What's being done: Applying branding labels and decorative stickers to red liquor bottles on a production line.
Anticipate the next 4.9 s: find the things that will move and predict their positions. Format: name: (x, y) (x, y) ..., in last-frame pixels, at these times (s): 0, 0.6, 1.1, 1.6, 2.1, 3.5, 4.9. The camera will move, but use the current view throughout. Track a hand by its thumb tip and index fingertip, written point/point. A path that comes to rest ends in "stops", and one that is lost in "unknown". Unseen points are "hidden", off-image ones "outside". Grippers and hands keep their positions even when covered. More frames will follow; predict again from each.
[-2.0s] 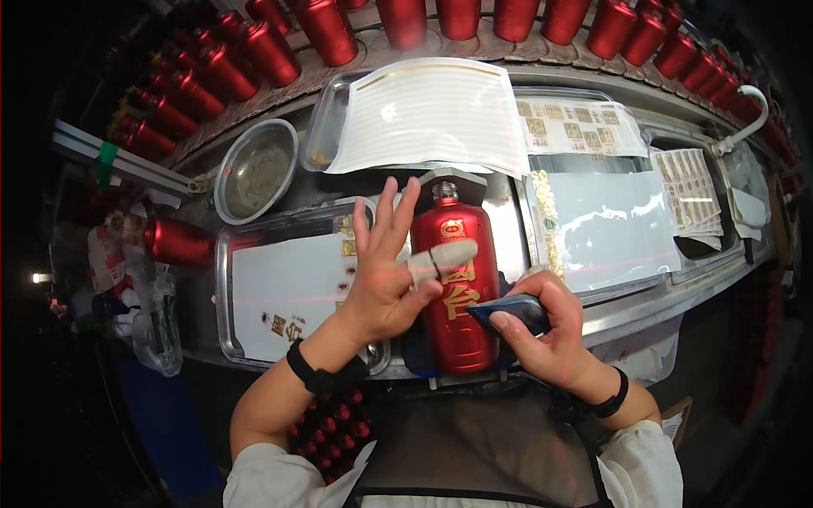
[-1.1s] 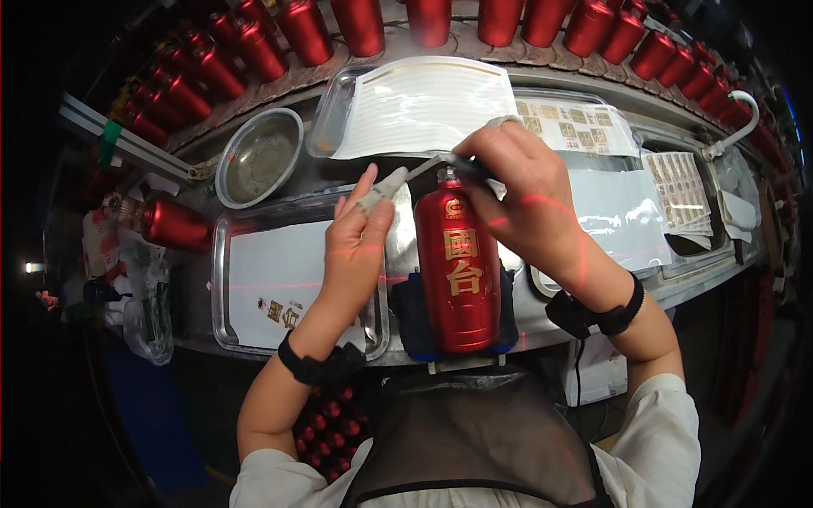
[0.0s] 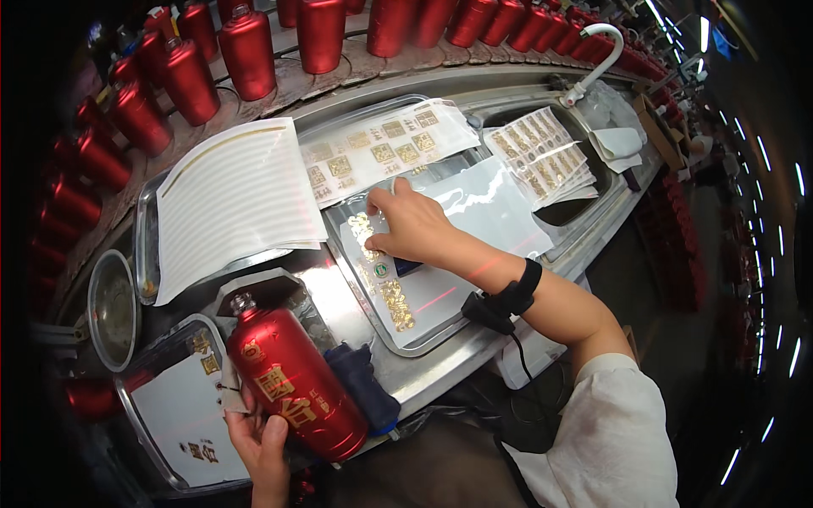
blue scraper: (406, 265) (403, 241) (383, 377) (476, 449) hidden hidden hidden
gold decorative sticker strip with green emblem: (380, 269) (374, 241) (354, 331) (332, 464) (327, 426) (334, 420) (337, 421)
left hand: (273, 417)/(237, 367) (216, 409)/(173, 350) (374, 372)/(343, 278) (297, 482)/(213, 433) (281, 445)/(231, 403) (298, 424)/(241, 375) (311, 430)/(257, 372)
right hand: (374, 246)/(377, 212) (370, 223)/(374, 214) (411, 371)/(402, 348) (416, 434)/(418, 431) (400, 394)/(404, 389) (353, 415)/(344, 352) (352, 408)/(341, 350)

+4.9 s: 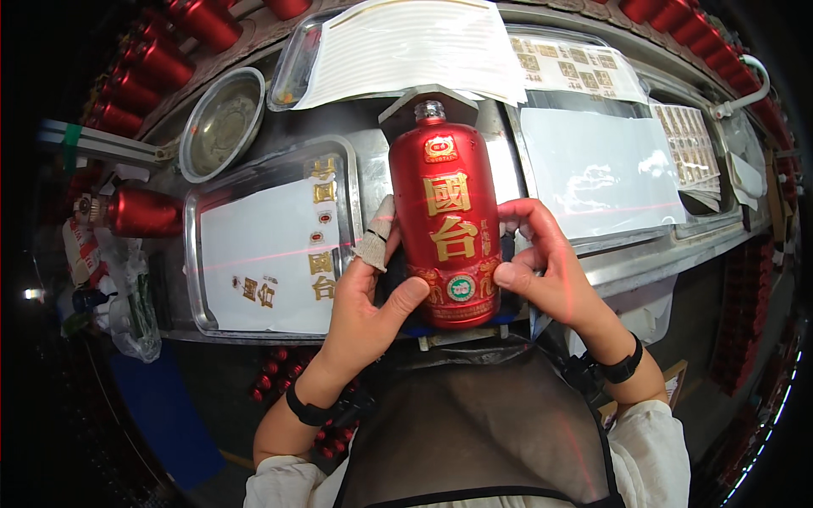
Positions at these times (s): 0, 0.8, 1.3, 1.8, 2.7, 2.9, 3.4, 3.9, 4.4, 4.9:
red liquor bottle with gold characters: (447, 220) (447, 220) (448, 221) (444, 220) (432, 216) (436, 219) (433, 203) (442, 214) stops
blue scraper: hidden hidden hidden hidden (497, 227) (569, 240) (482, 258) (457, 363) (447, 346) (543, 267)
gold decorative sticker strip with green emblem: (461, 287) (462, 287) (464, 285) (460, 286) (434, 276) (435, 276) (436, 272) (447, 274) (460, 274) (455, 279)
left hand: (432, 284)/(391, 205) (441, 286)/(394, 203) (439, 304)/(392, 207) (446, 310)/(389, 209) (439, 293)/(384, 201) (430, 314)/(381, 208) (430, 309)/(385, 208) (432, 309)/(388, 205) (409, 303)/(394, 206) (443, 339)/(396, 216)
right hand: (492, 273)/(498, 213) (495, 270)/(500, 213) (489, 306)/(500, 213) (496, 288)/(499, 212) (514, 238)/(508, 202) (576, 210)/(568, 198) (471, 291)/(476, 265) (492, 361)/(482, 358) (453, 365)/(452, 371) (517, 262)/(535, 243)

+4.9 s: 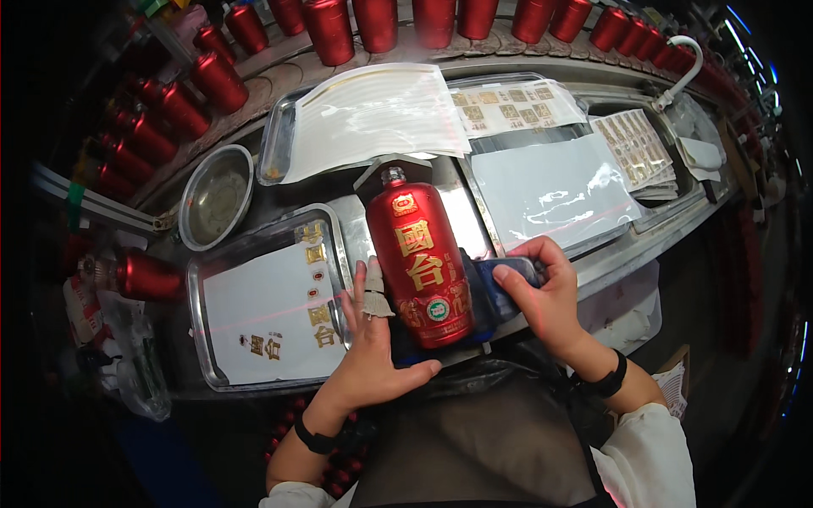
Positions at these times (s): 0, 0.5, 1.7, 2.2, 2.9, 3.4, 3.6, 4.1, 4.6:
blue scraper: (506, 282) (494, 382) (485, 315) (445, 324) (460, 310) (527, 297) (515, 337) hidden hidden
gold decorative sticker strip with green emblem: (437, 309) (431, 307) (444, 303) (452, 296) (431, 299) (424, 315) stops
left hand: (436, 362)/(379, 264) (459, 342)/(373, 251) (425, 301)/(377, 252) (391, 341)/(370, 243) (447, 339)/(391, 261) (456, 345)/(383, 259) (451, 350)/(361, 254) (431, 308)/(359, 250) (445, 343)/(358, 259)
right hand: (482, 282)/(495, 264) (478, 364)/(447, 333) (473, 321)/(480, 293) (464, 352)/(446, 350) (484, 331)/(472, 324) (513, 261)/(508, 270) (483, 289)/(479, 292) (448, 307)/(472, 285) (470, 279)/(480, 274)

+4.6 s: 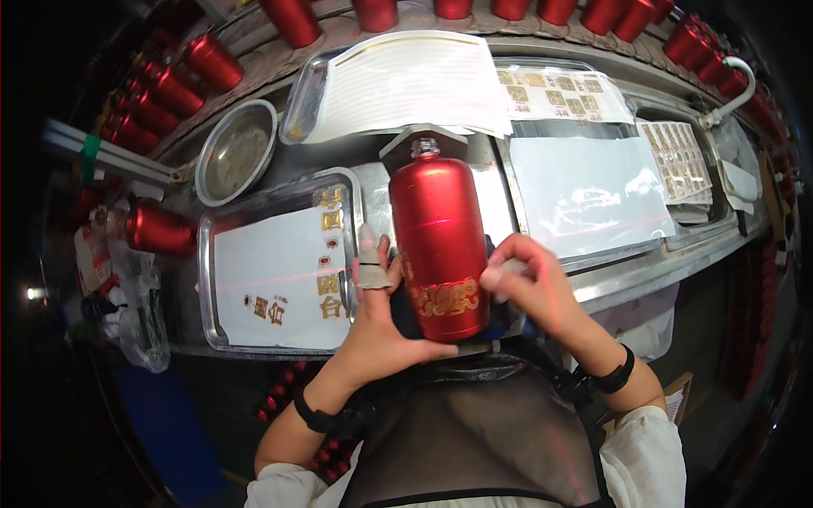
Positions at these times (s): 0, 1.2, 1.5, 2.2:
blue scraper: hidden (537, 271) (523, 295) (478, 330)
gold decorative sticker strip with green emblem: (440, 300) (458, 297) (463, 296) (468, 293)
left hand: (455, 334)/(376, 232) (441, 330)/(444, 280) (437, 324)/(467, 303) (453, 336)/(441, 283)
right hand: (493, 270)/(503, 266) (524, 269)/(533, 252) (514, 297)/(527, 275) (483, 352)/(470, 349)

